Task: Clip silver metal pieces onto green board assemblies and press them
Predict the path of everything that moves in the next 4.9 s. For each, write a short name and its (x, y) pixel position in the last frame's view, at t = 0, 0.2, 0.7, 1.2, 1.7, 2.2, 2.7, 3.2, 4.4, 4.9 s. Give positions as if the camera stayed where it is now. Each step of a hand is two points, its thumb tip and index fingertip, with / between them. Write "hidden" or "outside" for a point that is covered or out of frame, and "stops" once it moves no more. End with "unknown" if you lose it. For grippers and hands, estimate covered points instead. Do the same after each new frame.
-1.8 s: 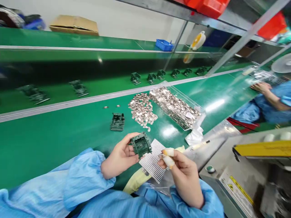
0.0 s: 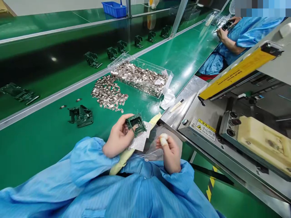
green board assembly: (136, 125) (143, 117) (145, 120) (144, 121) (145, 121) (148, 123) (151, 124) (149, 126) (285, 141) hidden
left hand: (138, 128)/(137, 118) (144, 121)/(143, 111) (143, 123)/(145, 113) (144, 122)/(144, 113) (142, 122)/(144, 113) (141, 125)/(145, 115) (143, 127)/(147, 117) (145, 129)/(148, 119) (192, 141)/(190, 120) (196, 142)/(191, 117)
right hand: (157, 139)/(154, 139) (146, 138)/(145, 142) (146, 140)/(146, 146) (160, 135)/(156, 134) (157, 126)/(156, 125) (150, 125)/(146, 121) (147, 124)/(149, 122) (145, 125)/(151, 127) outside unknown

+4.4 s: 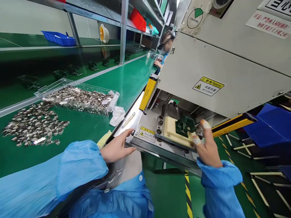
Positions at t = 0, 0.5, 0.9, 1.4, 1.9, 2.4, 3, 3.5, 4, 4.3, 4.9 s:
green board assembly: outside outside outside outside outside (36, 155) (43, 158) (44, 161) (54, 169) (65, 155) (81, 145)
small silver metal clip: hidden hidden hidden (45, 140) (23, 143) (44, 154) (47, 160) hidden hidden hidden hidden
left hand: (134, 148)/(134, 130) (139, 147)/(136, 126) outside outside outside (42, 162)/(38, 145) (42, 161)/(52, 145) (43, 162)/(49, 152) (61, 173)/(59, 160) (74, 160)/(69, 147) (83, 148)/(83, 138)

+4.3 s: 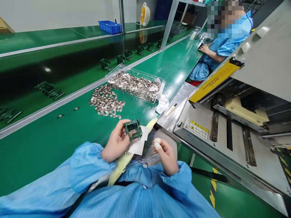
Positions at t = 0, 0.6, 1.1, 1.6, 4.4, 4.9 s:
green board assembly: (133, 130) (140, 126) (140, 126) (140, 124) hidden hidden
left hand: (138, 136)/(134, 125) (141, 128)/(140, 120) (140, 127)/(139, 119) (138, 125)/(137, 118) (180, 140)/(187, 133) (101, 67)/(93, 60)
right hand: (152, 143)/(150, 143) (145, 142)/(147, 149) (155, 136)/(155, 136) (144, 127)/(143, 126) unknown

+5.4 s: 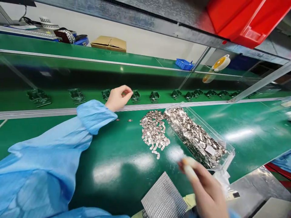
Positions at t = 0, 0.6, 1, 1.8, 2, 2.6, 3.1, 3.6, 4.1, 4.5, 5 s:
green board assembly: (135, 96) (134, 95) (143, 112) (168, 211) (164, 207) outside (187, 217) (187, 210) (181, 203) (182, 201) (179, 199)
small silver metal clip: (130, 121) (130, 121) (157, 155) (163, 210) (159, 206) hidden hidden hidden hidden hidden hidden
left hand: (135, 95)/(134, 93) (138, 104)/(135, 92) (146, 126)/(146, 110) (159, 210)/(165, 188) (156, 200)/(161, 186) (159, 217)/(166, 207) outside/(179, 192) outside/(180, 193) (182, 206)/(179, 189) (185, 209)/(178, 186) (181, 207)/(178, 186)

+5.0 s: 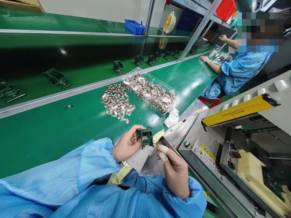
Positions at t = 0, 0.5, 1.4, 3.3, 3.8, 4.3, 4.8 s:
green board assembly: (282, 185) (282, 185) (282, 185) (189, 167) (189, 157) (103, 60) (101, 64)
green board assembly: (145, 137) (147, 140) (150, 144) outside hidden hidden hidden
left hand: (147, 141)/(145, 131) (145, 141)/(147, 132) (148, 147)/(150, 137) (187, 172)/(191, 156) (186, 160)/(193, 152) (109, 67)/(100, 58) (86, 78)/(68, 59)
right hand: (161, 155)/(155, 151) (154, 148)/(151, 143) (153, 146)/(155, 143) unknown

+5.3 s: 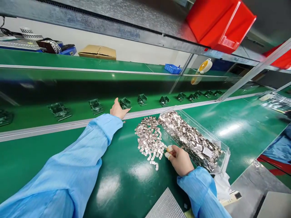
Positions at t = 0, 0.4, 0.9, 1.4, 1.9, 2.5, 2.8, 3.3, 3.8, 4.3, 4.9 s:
green board assembly: (125, 103) (129, 103) (128, 159) (117, 200) outside outside outside outside outside outside outside
small silver metal clip: (165, 151) (168, 155) (178, 198) outside outside outside outside outside hidden hidden hidden
left hand: (129, 109)/(118, 98) (131, 106)/(123, 98) (128, 146)/(129, 141) (119, 211)/(126, 178) outside/(153, 214) outside/(151, 215) outside/(152, 216) outside outside/(150, 217) outside outside/(150, 213)
right hand: (168, 154)/(168, 154) (170, 158)/(169, 157) (181, 198)/(181, 202) outside outside outside outside outside outside outside outside

